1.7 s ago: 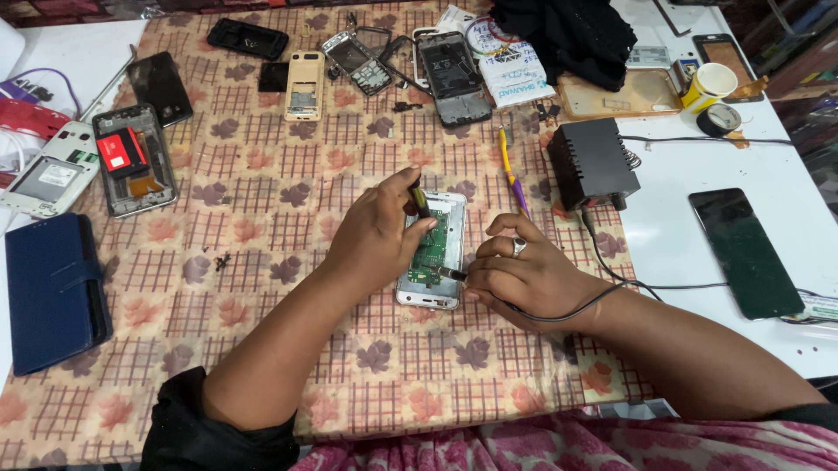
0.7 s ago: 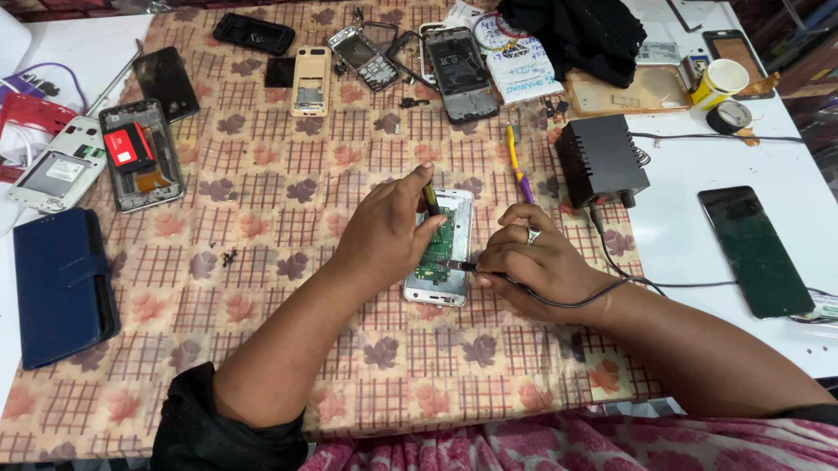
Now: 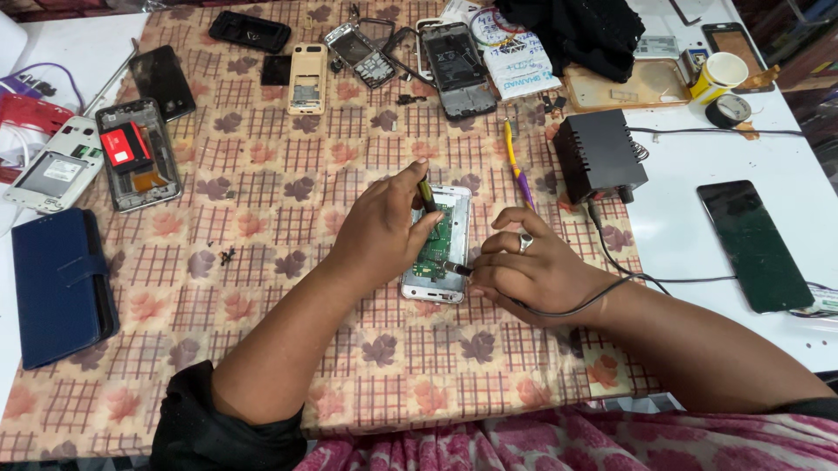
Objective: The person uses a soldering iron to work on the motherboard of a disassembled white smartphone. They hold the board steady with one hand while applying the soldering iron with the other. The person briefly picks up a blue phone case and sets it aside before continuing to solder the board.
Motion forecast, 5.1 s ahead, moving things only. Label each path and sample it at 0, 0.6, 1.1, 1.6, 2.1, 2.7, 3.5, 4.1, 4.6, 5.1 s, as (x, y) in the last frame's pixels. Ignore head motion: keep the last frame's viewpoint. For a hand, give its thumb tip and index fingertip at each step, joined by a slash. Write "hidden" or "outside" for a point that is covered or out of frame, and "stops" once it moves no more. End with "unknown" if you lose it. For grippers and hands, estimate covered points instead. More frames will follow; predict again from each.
black corded soldering iron: (466, 271) (474, 259) (471, 254) (470, 257) (466, 262) (466, 265) (466, 258) stops
green and black screwdriver: (427, 196) (427, 195) (425, 194) (425, 192) (424, 192) (265, 137) (38, 288) (40, 284) outside outside
phone in blue flip case: (63, 287) (63, 287) (63, 287) (63, 287) (63, 287) (63, 287) (73, 281) (66, 279) (57, 270) (65, 264)
left hand: (440, 219)/(418, 165) (440, 218)/(419, 166) (437, 216)/(415, 164) (438, 215)/(416, 161) (435, 214)/(413, 163) (289, 139)/(217, 75) (116, 298)/(47, 296) (93, 290)/(70, 281) (34, 312)/outside (41, 312)/outside
right hand: (477, 291)/(483, 285) (483, 264)/(491, 258) (475, 266)/(485, 256) (474, 271)/(481, 258) (475, 278)/(478, 266) (480, 282)/(479, 273) (485, 268)/(480, 262) stops

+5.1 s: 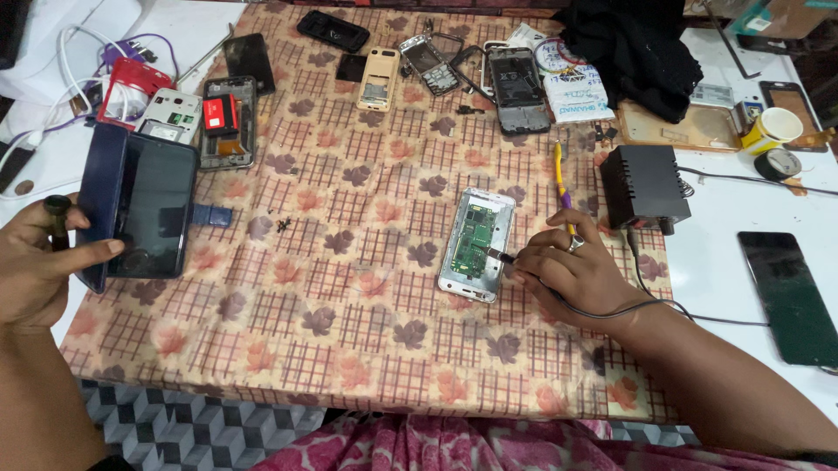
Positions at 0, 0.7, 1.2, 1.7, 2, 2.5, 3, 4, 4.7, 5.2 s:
green and black screwdriver: (59, 228) (42, 213) (47, 225) (59, 225) (53, 241) (52, 232) (31, 235) (89, 228) outside (100, 225)
phone in blue flip case: (141, 208) (135, 209) (137, 212) (139, 217) (140, 208) (138, 212) (131, 222) (132, 226) (122, 228) (143, 224)
left hand: (114, 247)/(79, 239) (82, 227)/(58, 234) (86, 228)/(63, 229) (110, 229)/(82, 229) (115, 261)/(80, 248) (100, 238)/(73, 234) (66, 233)/(62, 233) (151, 263)/(92, 248) (39, 215)/(24, 248) (157, 249)/(118, 254)

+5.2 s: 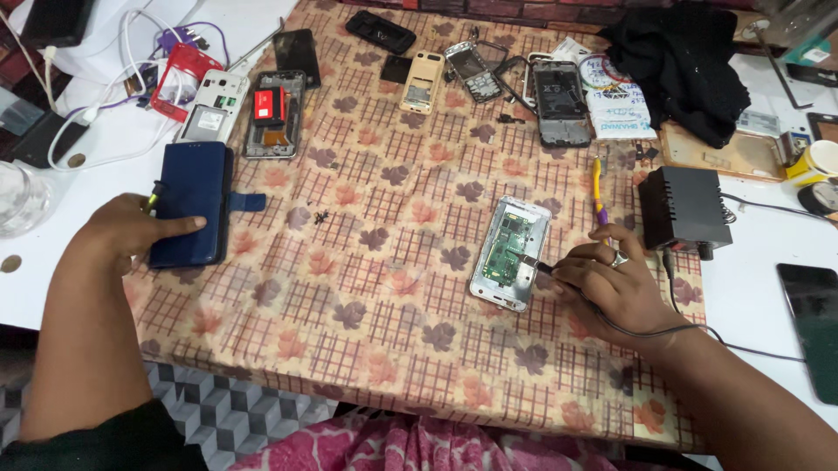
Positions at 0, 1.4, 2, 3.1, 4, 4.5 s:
black corded soldering iron: (545, 268) (547, 269) (554, 281) (563, 270) (555, 279) (556, 279)
green and black screwdriver: (152, 201) hidden hidden (450, 197) (519, 188) (527, 191)
left hand: (201, 229)/(164, 230) (225, 294)/(200, 277) (417, 416)/(434, 375) (469, 182)/(474, 175) (528, 204)/(512, 152) (536, 210)/(526, 160)
right hand: (559, 284)/(560, 274) (558, 288)/(556, 282) (562, 299)/(566, 295) (574, 286)/(579, 282) (566, 301)/(573, 286) (567, 301)/(573, 286)

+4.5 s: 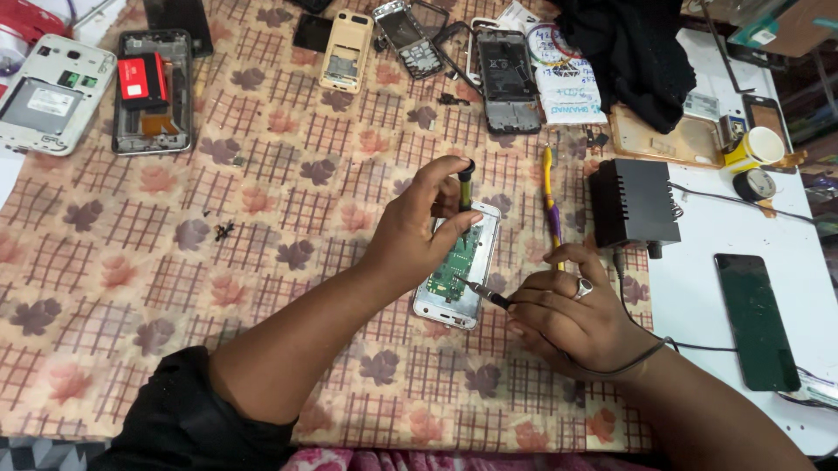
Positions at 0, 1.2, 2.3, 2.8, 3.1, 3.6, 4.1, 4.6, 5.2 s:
black corded soldering iron: (500, 301) (498, 290) (496, 293) (497, 290) stops
left hand: (476, 219)/(462, 163) (480, 228)/(474, 176) stops
right hand: (512, 324)/(519, 312) (515, 312)/(515, 305) (510, 314)/(512, 304) (515, 311)/(513, 301) (512, 311)/(514, 304) (517, 311)/(518, 307) (514, 308)/(515, 305) (511, 305)/(511, 295) (518, 305)/(518, 300)

